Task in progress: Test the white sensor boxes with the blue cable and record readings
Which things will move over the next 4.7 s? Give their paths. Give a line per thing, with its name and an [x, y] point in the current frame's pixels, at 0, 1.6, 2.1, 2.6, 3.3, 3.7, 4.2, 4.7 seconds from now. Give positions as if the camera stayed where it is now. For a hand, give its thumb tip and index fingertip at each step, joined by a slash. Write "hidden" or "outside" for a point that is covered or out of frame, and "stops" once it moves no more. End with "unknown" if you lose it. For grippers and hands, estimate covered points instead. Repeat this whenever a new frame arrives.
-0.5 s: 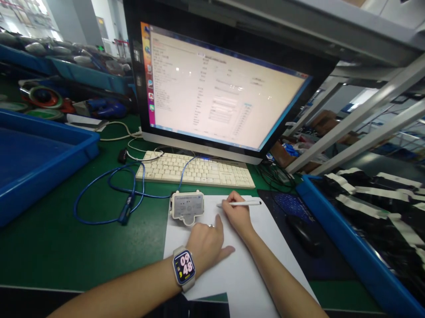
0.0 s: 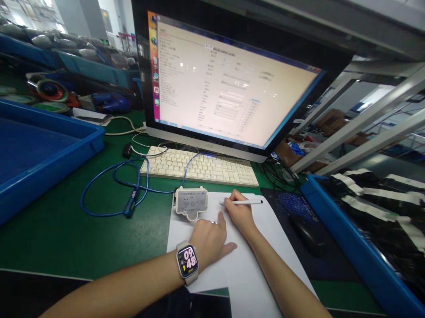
white pen: [242, 202] [253, 200] [252, 195] [251, 195] [253, 200] [249, 201] stops
left hand: [234, 247]/[220, 214] [224, 238]/[219, 213] unknown
right hand: [227, 200]/[232, 207] [235, 192]/[239, 199] [236, 190]/[235, 193] [234, 192]/[234, 194] [236, 199]/[238, 203] [234, 202]/[235, 205] stops

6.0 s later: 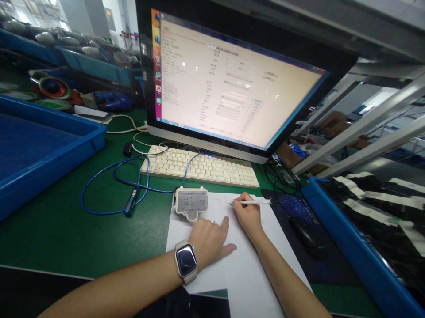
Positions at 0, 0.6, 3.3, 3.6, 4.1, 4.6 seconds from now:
white pen: [251, 202] [269, 200] [265, 219] stops
white sensor box: hidden hidden [359, 195] [193, 214] [202, 204] [198, 198]
left hand: [235, 248]/[226, 217] [229, 250]/[225, 227] unknown
right hand: [236, 202]/[239, 207] [259, 197]/[267, 210] [367, 227]/[371, 199] [223, 219]/[209, 217] [221, 206]/[208, 193] [200, 198]/[203, 187]

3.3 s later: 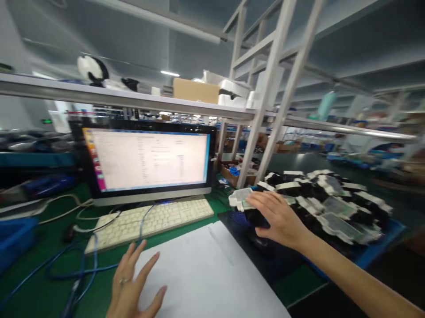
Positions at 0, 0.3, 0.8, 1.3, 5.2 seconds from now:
white sensor box: [244, 200] [144, 275] [157, 260] [152, 256] [150, 259]
right hand: [258, 218]/[246, 200] [172, 265]/[158, 270] [178, 253]/[158, 245] [155, 254]/[155, 241] [151, 256]/[156, 243]

